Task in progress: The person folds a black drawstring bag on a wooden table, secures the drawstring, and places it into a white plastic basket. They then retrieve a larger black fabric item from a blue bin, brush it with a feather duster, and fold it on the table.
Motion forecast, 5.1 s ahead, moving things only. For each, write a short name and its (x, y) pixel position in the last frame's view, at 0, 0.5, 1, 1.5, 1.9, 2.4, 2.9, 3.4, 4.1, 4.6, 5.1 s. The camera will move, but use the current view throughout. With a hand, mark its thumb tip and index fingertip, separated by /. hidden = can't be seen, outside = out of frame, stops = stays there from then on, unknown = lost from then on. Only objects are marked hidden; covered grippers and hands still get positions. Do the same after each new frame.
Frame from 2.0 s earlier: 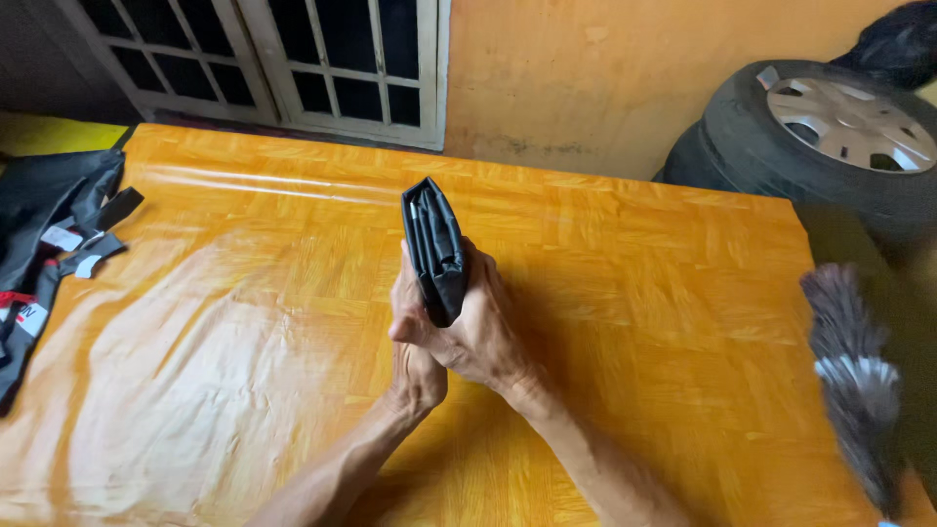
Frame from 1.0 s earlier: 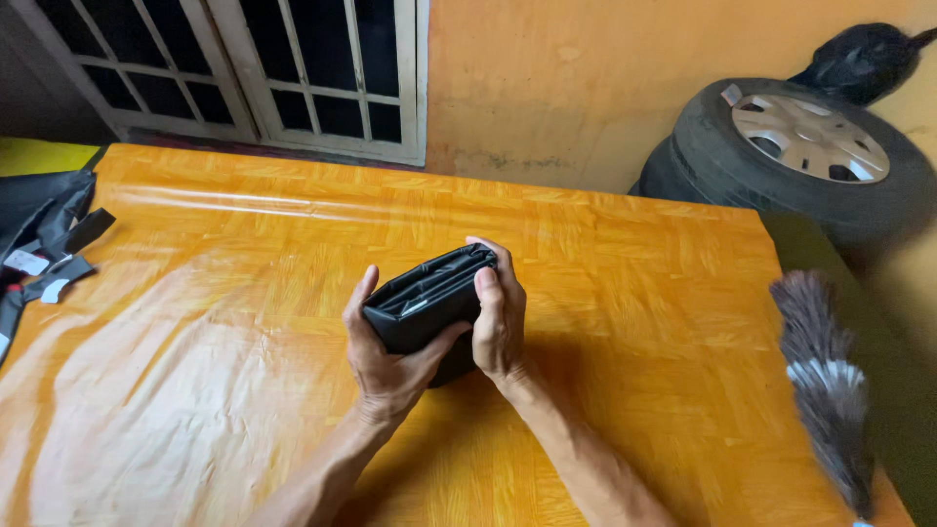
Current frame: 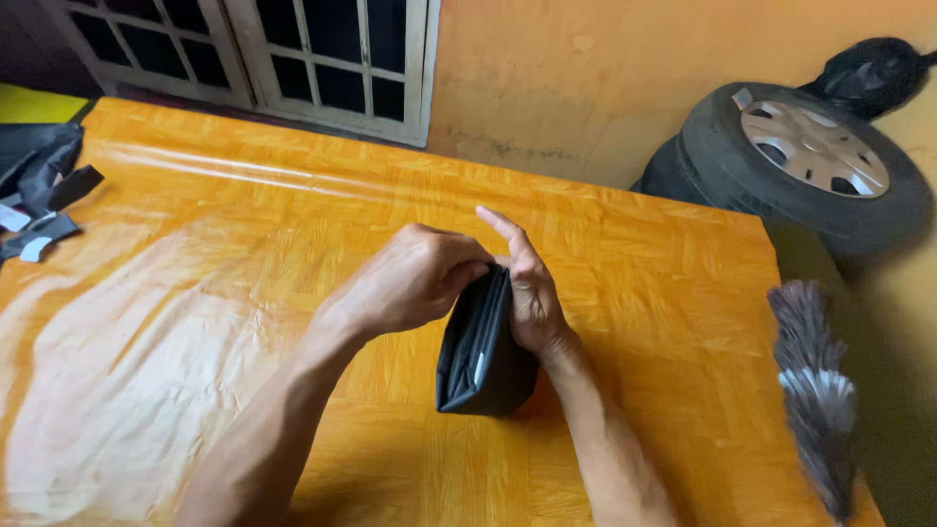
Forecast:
folded black fabric bundle: (485, 344) (533, 273) (506, 288) (551, 260) (549, 254) (560, 259) (517, 274) (507, 312) (505, 326) (494, 325) (486, 307)
left hand: (485, 269)/(475, 279) (546, 296)/(525, 224) (515, 270)/(460, 205) (531, 309)/(557, 258) (504, 289)/(525, 272) (557, 349)/(515, 233) (522, 290)/(509, 231) (508, 250)/(473, 237) (544, 333)/(511, 270) (519, 327)/(497, 261) (467, 247)/(463, 235)
right hand: (519, 267)/(483, 209) (628, 224)/(580, 224) (588, 215)/(551, 243) (593, 230)/(536, 232) (623, 230)/(570, 241) (668, 237)/(626, 226) (623, 241)/(576, 239) (545, 207)/(535, 251) (533, 234)/(520, 276) (514, 245)/(515, 274) (521, 232)/(519, 253)

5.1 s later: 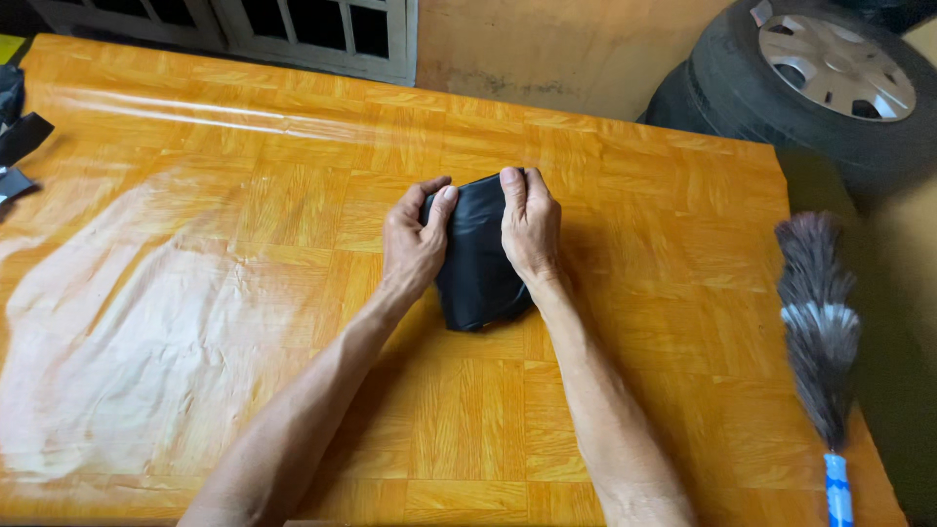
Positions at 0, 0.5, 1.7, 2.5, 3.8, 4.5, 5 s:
folded black fabric bundle: (477, 252) (470, 268) (455, 236) (452, 235) (456, 258) (466, 214) (472, 221)
left hand: (454, 188)/(451, 174) (475, 249)/(469, 158) (430, 206)/(414, 160) (432, 209)/(416, 168) (461, 245)/(434, 141) (463, 204)/(434, 182) (487, 245)/(435, 178)
right hand: (512, 170)/(511, 194) (497, 161)/(480, 165) (476, 224)/(489, 180) (489, 189)/(486, 203) (453, 202)/(450, 172) (557, 171)/(537, 181) (549, 145)/(526, 170)

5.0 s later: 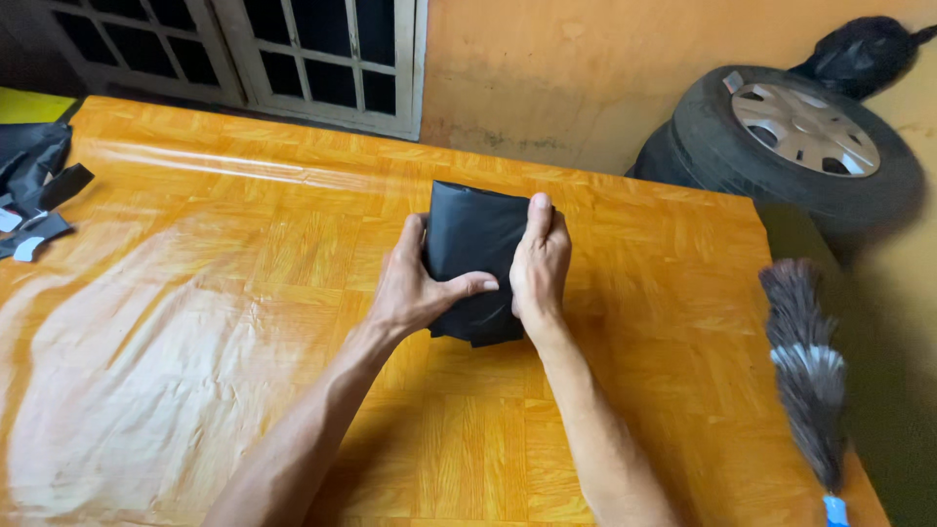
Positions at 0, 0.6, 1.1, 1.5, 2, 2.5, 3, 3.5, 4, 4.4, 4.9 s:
folded black fabric bundle: (476, 263) (472, 290) (470, 290) (464, 291) (465, 293) (466, 304) stops
left hand: (490, 285)/(443, 225) (501, 326)/(462, 232) (459, 239)/(396, 213) (436, 239)/(430, 227) (457, 236)/(415, 232) (481, 279)/(470, 247) (501, 332)/(468, 258) (505, 341)/(463, 255) (473, 243)/(444, 255) (478, 224)/(455, 250) (491, 237)/(457, 265)
right hand: (546, 197)/(525, 218) (502, 221)/(505, 255) (503, 219)/(502, 251) (497, 214)/(502, 242) (493, 217)/(498, 247) (482, 231)/(493, 265) (484, 228)/(496, 259) (490, 235)/(503, 258) (494, 233)/(498, 260) (505, 234)/(499, 257) (497, 233)/(495, 256)

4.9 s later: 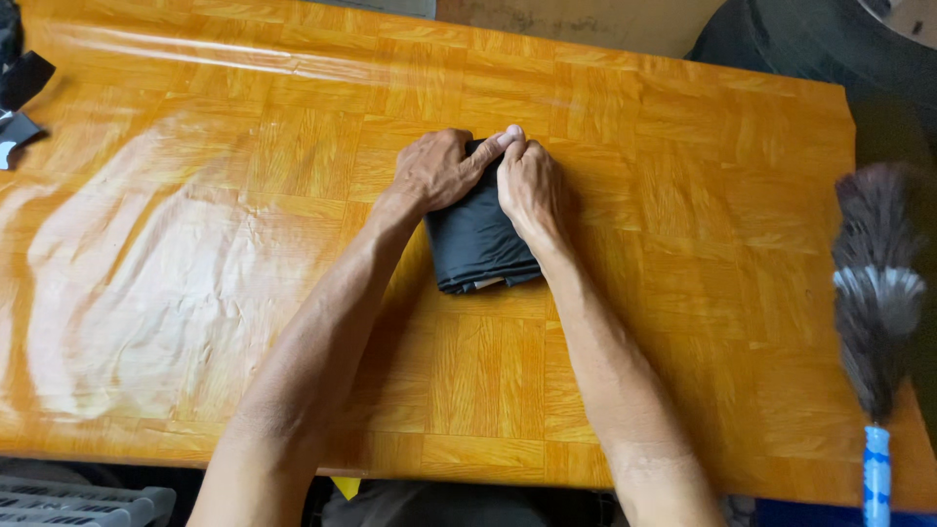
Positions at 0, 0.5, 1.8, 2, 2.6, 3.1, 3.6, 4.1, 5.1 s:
folded black fabric bundle: (483, 220) (444, 210) (259, 236) (259, 237) (254, 237) (253, 236) (268, 241) (507, 276) (627, 260)
black VISION pouch with red zipper: outside outside outside outside outside outside outside (331, 149) (482, 151)
black pouch with red zipper: hidden hidden hidden hidden hidden outside outside (108, 125) (108, 125)
left hand: (510, 133)/(471, 170) (416, 119)/(414, 150) outside outside outside (39, 182)/(21, 161) (87, 156)/(69, 149) (419, 169)/(408, 134) (559, 169)/(561, 151)
right hand: (517, 130)/(515, 160) (447, 108)/(460, 136) (198, 143)/(239, 156) (198, 143)/(241, 158) (195, 141)/(236, 156) (194, 142)/(240, 150) (223, 143)/(268, 171) (498, 178)/(512, 202) (669, 166)/(660, 201)

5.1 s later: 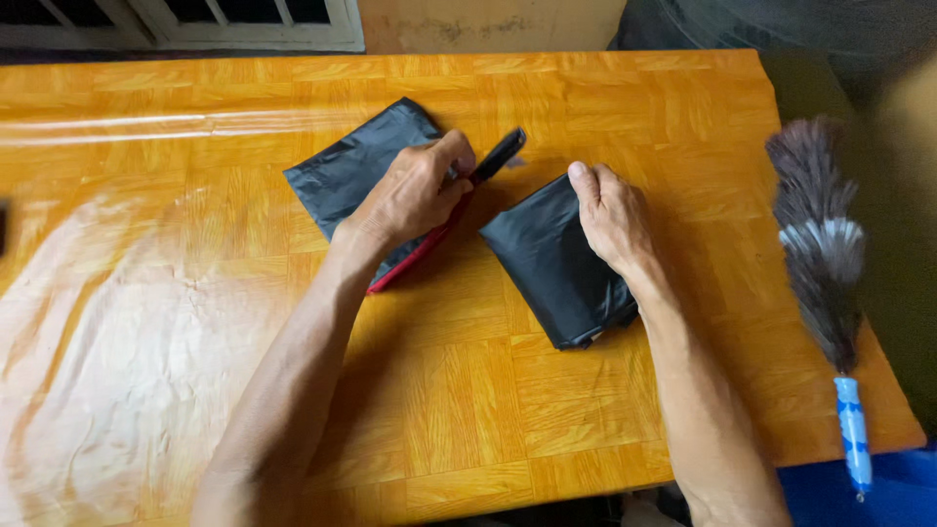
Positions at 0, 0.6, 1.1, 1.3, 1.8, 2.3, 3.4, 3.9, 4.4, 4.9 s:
folded black fabric bundle: (561, 261) (576, 249) (566, 268) (563, 265) (577, 266) (522, 254) hidden hidden hidden hidden
black VISION pouch with red zipper: (378, 187) (452, 214) (441, 207) (441, 193) (451, 147) (494, 97) (495, 197) (464, 179) (472, 177) (470, 171)
left hand: (473, 185)/(471, 167) (479, 193)/(506, 169) (500, 181)/(527, 174) (513, 178)/(536, 154) (551, 215)/(590, 168) (531, 198)/(476, 154) (490, 293)/(452, 200) (476, 249)/(438, 157) (472, 243)/(459, 186) (451, 233)/(448, 165)
right hand: (579, 163)/(583, 196) (573, 170)/(609, 171) (506, 212)/(546, 169) (512, 214)/(550, 155) (555, 196)/(574, 166) (592, 173)/(605, 167) (499, 283)/(506, 235) (491, 243)/(522, 158) (477, 239)/(513, 175) (458, 151)/(489, 117)

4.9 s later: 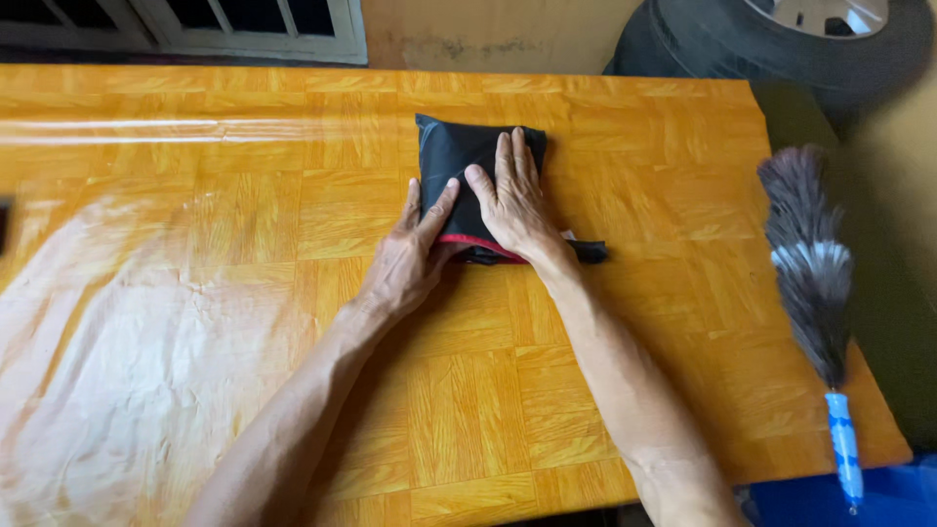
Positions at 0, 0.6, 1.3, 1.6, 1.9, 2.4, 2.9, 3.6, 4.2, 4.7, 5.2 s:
black VISION pouch with red zipper: (480, 187) (474, 181) (479, 182) (478, 185) (473, 168) (454, 173) (462, 191) (458, 196) (471, 189) (476, 200) (483, 228)
left hand: (460, 246)/(461, 181) (451, 242)/(443, 187) (433, 246)/(462, 216) (449, 253)/(424, 180) (464, 218)/(438, 174) (495, 278)/(510, 258) (450, 186)/(440, 127) (467, 220)/(446, 149) (429, 188)/(407, 155) (435, 178)/(400, 151) (461, 228)/(372, 191)
right hand: (469, 168)/(498, 136) (456, 261)/(452, 161) (448, 208)/(480, 126) (465, 187)/(501, 136) (512, 148)/(518, 112) (533, 135)/(525, 109) (468, 175)/(475, 150) (463, 184)/(474, 138) (521, 130)/(530, 127) (545, 131)/(571, 158) (511, 207)/(541, 127)

